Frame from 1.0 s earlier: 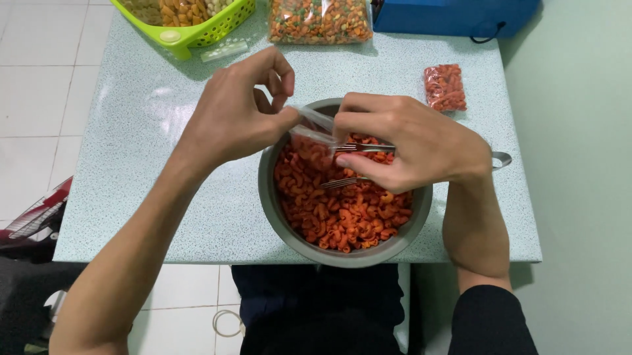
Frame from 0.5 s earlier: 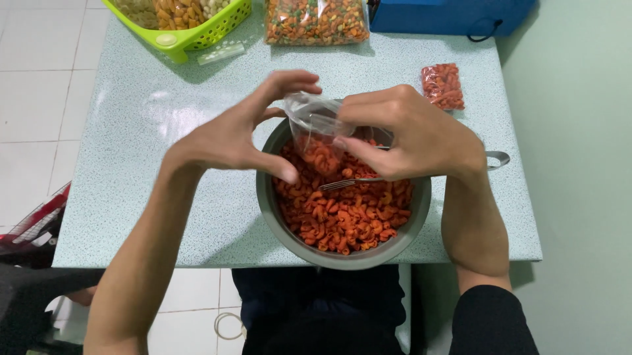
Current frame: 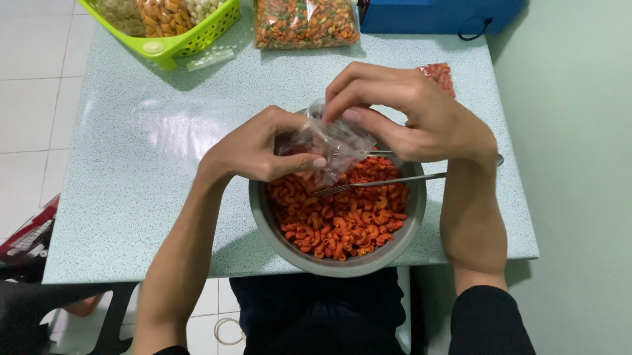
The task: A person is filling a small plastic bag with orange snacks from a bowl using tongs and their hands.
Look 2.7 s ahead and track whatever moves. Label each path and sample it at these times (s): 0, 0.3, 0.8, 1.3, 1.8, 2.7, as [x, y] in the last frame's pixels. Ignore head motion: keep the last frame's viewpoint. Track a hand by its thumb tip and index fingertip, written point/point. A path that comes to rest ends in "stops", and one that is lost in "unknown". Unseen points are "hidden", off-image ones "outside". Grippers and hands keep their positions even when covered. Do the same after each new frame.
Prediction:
small clear plastic bag partly filled with orange snacks: [326, 148] [320, 141] [285, 95] [298, 102] [299, 104] [60, 101]
metal tongs: [405, 178] [405, 178] [394, 169] [387, 155] [391, 158] [400, 164]
left hand: [323, 163]/[332, 157] [318, 150]/[324, 143] [285, 90]/[298, 88] [303, 105]/[294, 103] [305, 107]/[318, 112] [70, 100]/[76, 93]
right hand: [343, 116]/[327, 122] [346, 160]/[321, 108] [385, 191]/[375, 140] [375, 174]/[367, 140] [385, 168]/[376, 148] [395, 176]/[392, 153]

